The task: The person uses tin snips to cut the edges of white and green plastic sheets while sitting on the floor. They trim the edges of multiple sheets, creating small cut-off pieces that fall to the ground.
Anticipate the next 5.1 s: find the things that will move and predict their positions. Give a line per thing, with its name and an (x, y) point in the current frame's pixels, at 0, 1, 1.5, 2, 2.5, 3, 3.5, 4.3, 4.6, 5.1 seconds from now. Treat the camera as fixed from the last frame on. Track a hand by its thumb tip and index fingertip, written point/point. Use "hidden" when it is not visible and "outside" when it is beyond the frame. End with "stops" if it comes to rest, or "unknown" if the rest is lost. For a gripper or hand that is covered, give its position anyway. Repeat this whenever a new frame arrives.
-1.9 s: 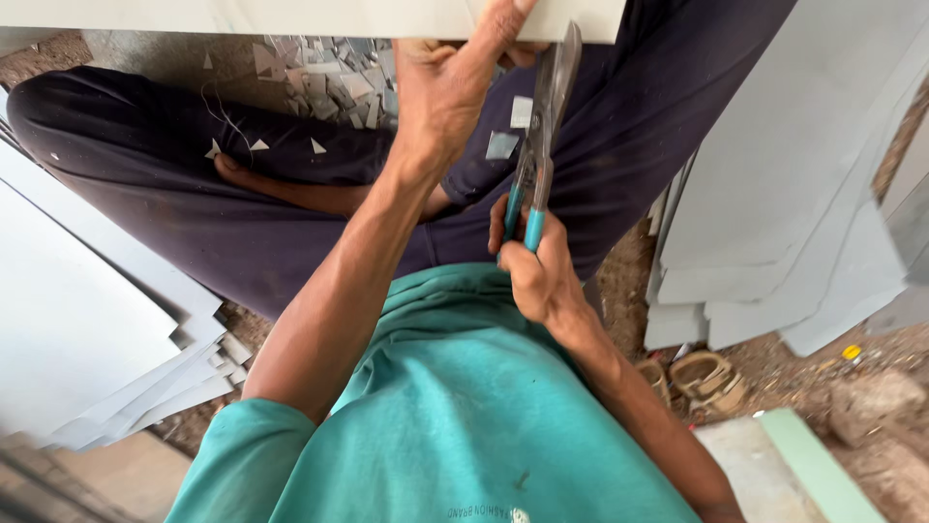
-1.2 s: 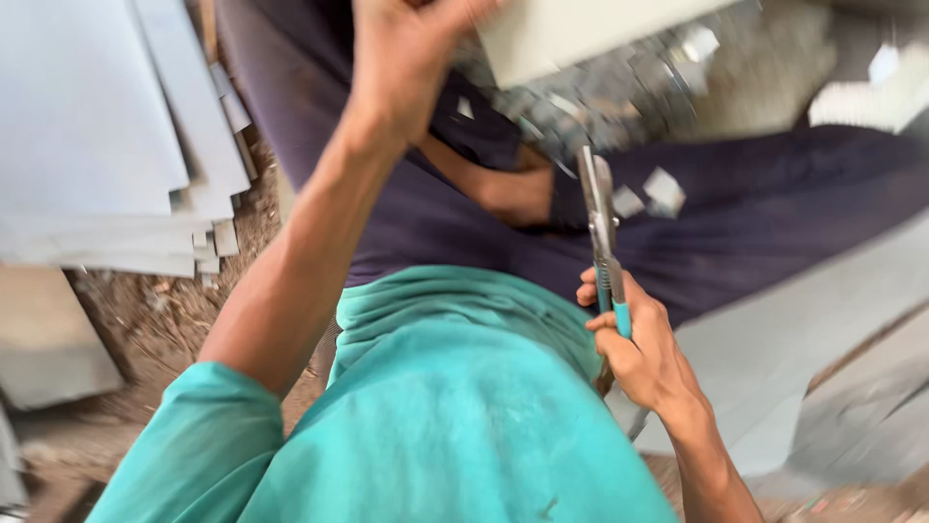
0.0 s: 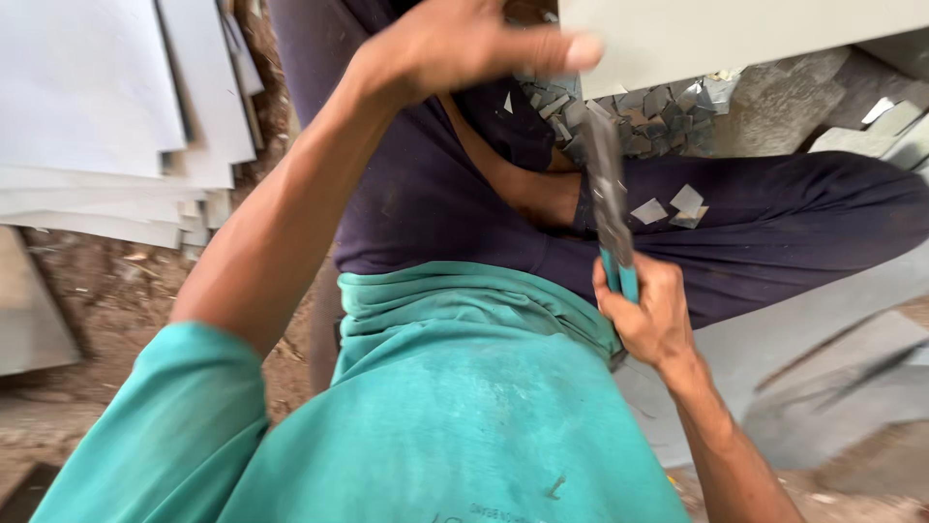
tin snips with teal handles: (610, 211) (657, 218) (639, 283) (598, 215) (568, 149) (616, 184) (639, 194) (642, 234) (662, 214) (650, 196)
off-white rectangular sheet: (711, 36) outside (911, 131) outside outside (577, 35) (549, 31) outside outside (584, 48)
left hand: (582, 62)/(564, 34) (754, 147)/(734, 136) (867, 163)/(855, 99) outside (545, 26)/(546, 22) (555, 22)/(552, 62) (668, 94)/(682, 79) (625, 87)/(618, 82) (614, 46)/(624, 43) (699, 118)/(699, 113)
right hand: (606, 288)/(601, 285) (604, 270)/(603, 265) (597, 329)/(588, 322) (571, 296)/(554, 265) (543, 243)/(530, 225) (582, 270)/(574, 236) (585, 272)/(586, 217) (605, 293)/(598, 290) (593, 289)/(585, 255) (588, 256)/(577, 236)

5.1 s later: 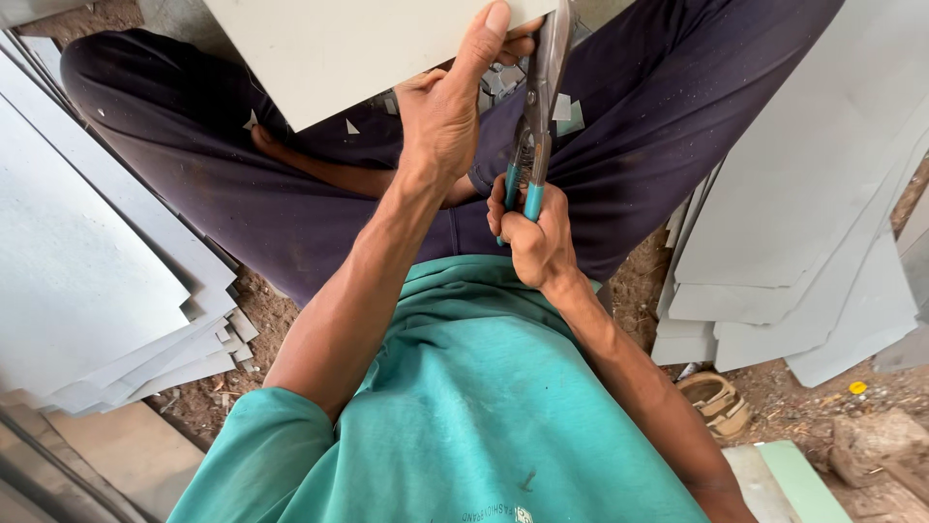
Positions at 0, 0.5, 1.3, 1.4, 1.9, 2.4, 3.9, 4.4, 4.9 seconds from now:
tin snips with teal handles: (537, 123) (477, 161) (403, 65) (475, 136) (411, 155) (423, 137) (470, 195) (675, 230) (625, 277)
off-white rectangular sheet: (356, 44) outside outside outside outside outside (784, 145) stops
left hand: (494, 31)/(509, 19) (209, 60)/(219, 62) (272, 90)/(222, 21) (266, 112)/(237, 58) (291, 98)/(292, 69) (299, 106)/(257, 84) unknown
right hand: (508, 218)/(491, 204) (515, 246)/(489, 210) (471, 151)/(472, 140) (515, 212)/(499, 190) (452, 249)/(437, 217) (472, 204)/(468, 192) (494, 265)/(496, 250) (615, 273)/(614, 268) (604, 297)/(596, 303)

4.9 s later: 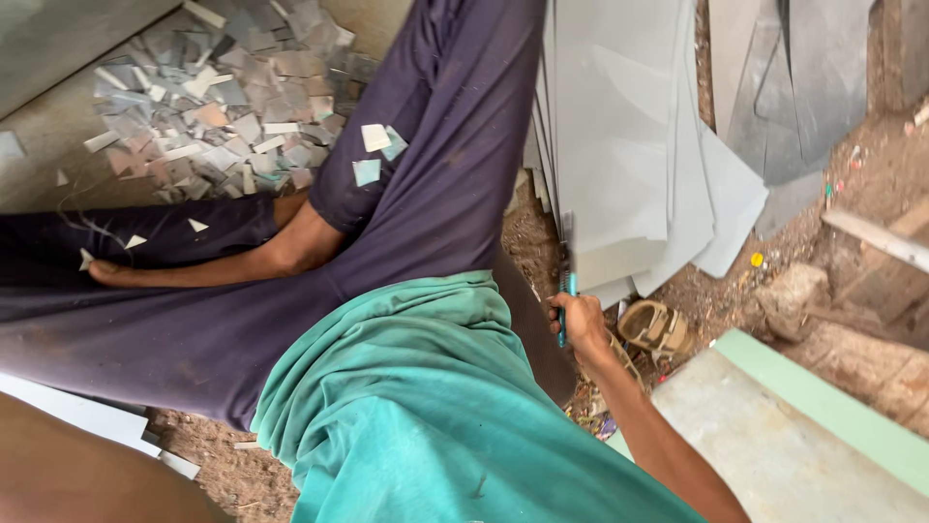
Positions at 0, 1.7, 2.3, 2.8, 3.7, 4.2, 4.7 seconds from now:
tin snips with teal handles: (568, 273) (248, 197) (336, 147) (331, 145) (378, 111) (345, 127) (312, 203)
off-white rectangular sheet: hidden hidden (141, 187) (129, 191) (103, 140) (165, 149) (93, 161)
right hand: (555, 298)/(550, 306) (306, 256)/(313, 248) (366, 253)/(340, 203) (355, 234)/(348, 221) (386, 219)/(363, 192) (359, 214)/(348, 208) (369, 253)/(347, 237)

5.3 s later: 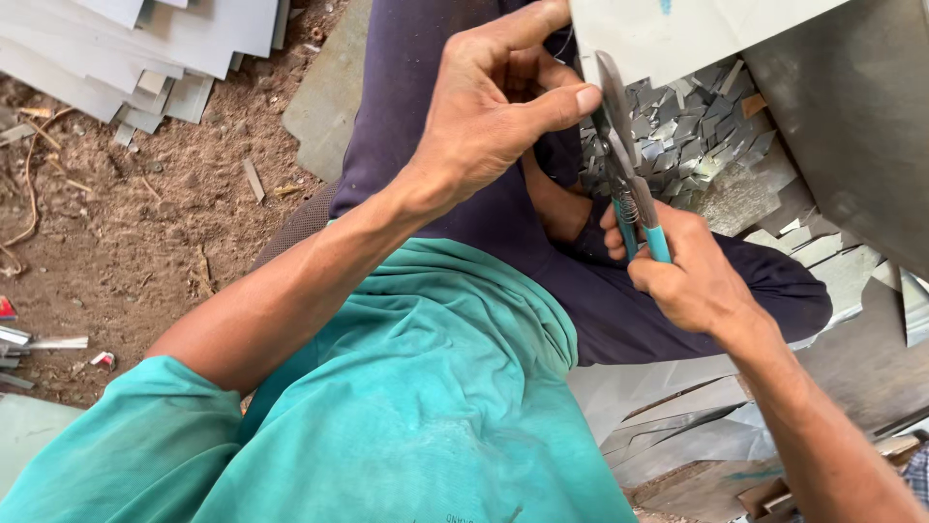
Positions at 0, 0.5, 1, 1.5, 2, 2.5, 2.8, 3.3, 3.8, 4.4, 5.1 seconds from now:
tin snips with teal handles: (624, 167) (626, 235) (601, 289) (592, 208) (579, 260) (611, 285) (608, 239) (653, 161) (629, 222) (631, 238) (641, 193)
off-white rectangular sheet: (682, 29) (677, 58) (744, 125) (770, 165) (789, 176) (905, 110) (868, 110) (859, 49) (861, 122) (811, 145) (793, 135)
left hand: (589, 99)/(590, 12) (646, 153)/(657, 127) outside (606, 116)/(602, 76) (742, 16)/(701, 48) (733, 61)/(726, 68) (667, 9)/(667, 1) (628, 48)/(615, 24) (713, 20)/outside (733, 88)/(720, 80) (669, 77)/(670, 73)
right hand: (634, 267)/(610, 229) (615, 313)/(608, 307) (577, 346)/(565, 334) (587, 305)/(567, 261) (581, 329)/(572, 322) (573, 338)/(566, 337) (601, 311)/(590, 291) (672, 250)/(649, 213) (630, 303)/(624, 299) (604, 318)/(593, 281) (623, 282)/(612, 257)

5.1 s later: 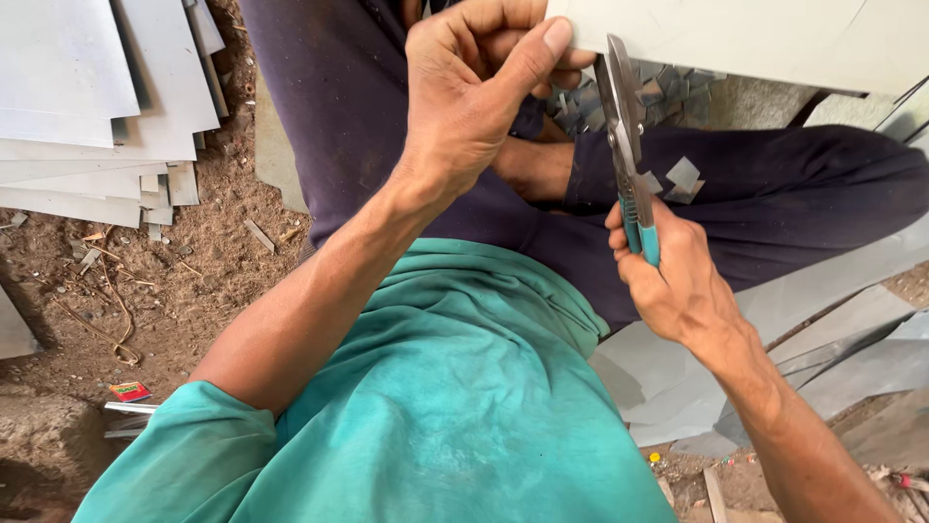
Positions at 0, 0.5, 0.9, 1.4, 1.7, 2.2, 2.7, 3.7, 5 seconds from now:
tin snips with teal handles: (626, 153) (636, 188) (699, 233) (730, 229) (707, 206) (640, 159) (633, 137) (699, 224) (642, 243)
off-white rectangular sheet: (740, 36) (640, 1) outside outside (753, 124) (682, 8) (702, 10) outside outside
right hand: (633, 258)/(617, 231) (657, 274)/(641, 257) (631, 305)/(627, 270) (655, 300)/(647, 276) (618, 286)/(610, 259) (634, 268)/(610, 214) (631, 234)/(620, 217) (620, 279)/(628, 225) (605, 305)/(595, 298)

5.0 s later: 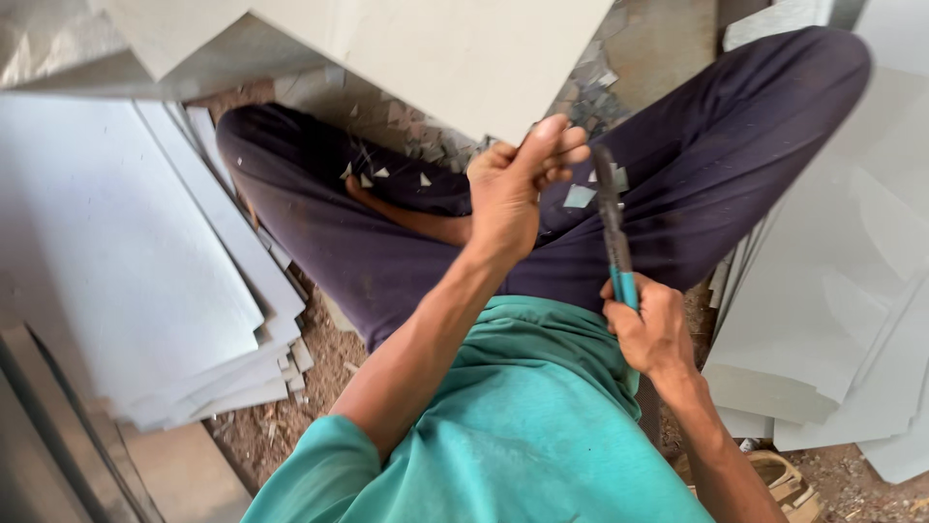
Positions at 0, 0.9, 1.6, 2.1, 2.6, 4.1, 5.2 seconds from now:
tin snips with teal handles: (613, 230) (562, 244) (885, 276) outside outside (748, 117) (701, 111)
off-white rectangular sheet: (436, 55) (925, 271) outside outside hidden hidden hidden
left hand: (554, 133)/(565, 129) outside (450, 72)/(460, 65) (393, 73)/(395, 64) unknown
right hand: (615, 302)/(610, 300) (578, 316)/(577, 312) (867, 277)/(862, 263) outside (812, 242)/(802, 229) (685, 179)/(665, 175) (643, 184)/(634, 175)

